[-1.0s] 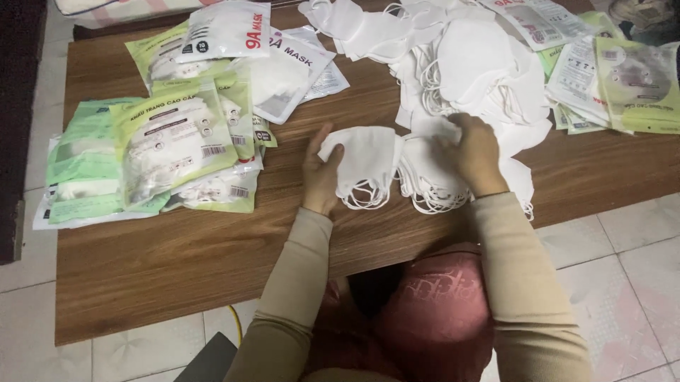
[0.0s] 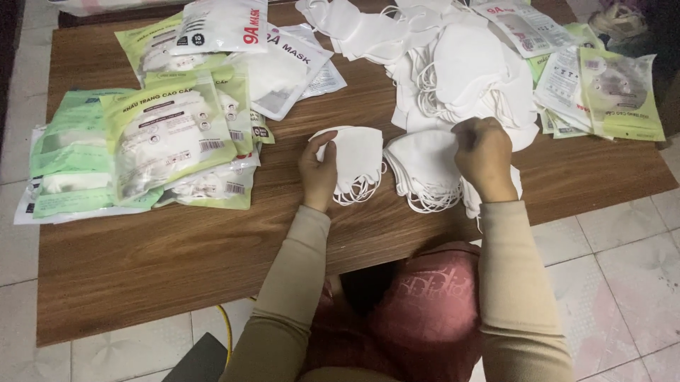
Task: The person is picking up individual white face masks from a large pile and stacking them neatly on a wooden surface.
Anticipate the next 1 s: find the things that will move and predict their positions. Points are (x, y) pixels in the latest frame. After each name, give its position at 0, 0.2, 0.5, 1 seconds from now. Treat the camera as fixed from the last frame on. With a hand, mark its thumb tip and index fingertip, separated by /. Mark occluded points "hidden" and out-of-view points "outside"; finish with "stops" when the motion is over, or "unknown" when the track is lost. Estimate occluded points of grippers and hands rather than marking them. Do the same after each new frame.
white folded face mask: (426, 156) (405, 155) (373, 163) (360, 153)
left hand: (335, 146)/(337, 135) (334, 142)/(337, 134) (353, 150)/(349, 136) (335, 145)/(336, 135)
right hand: (462, 138)/(458, 134) (446, 133)/(437, 129) (403, 145)/(397, 141) (432, 161)/(446, 142)

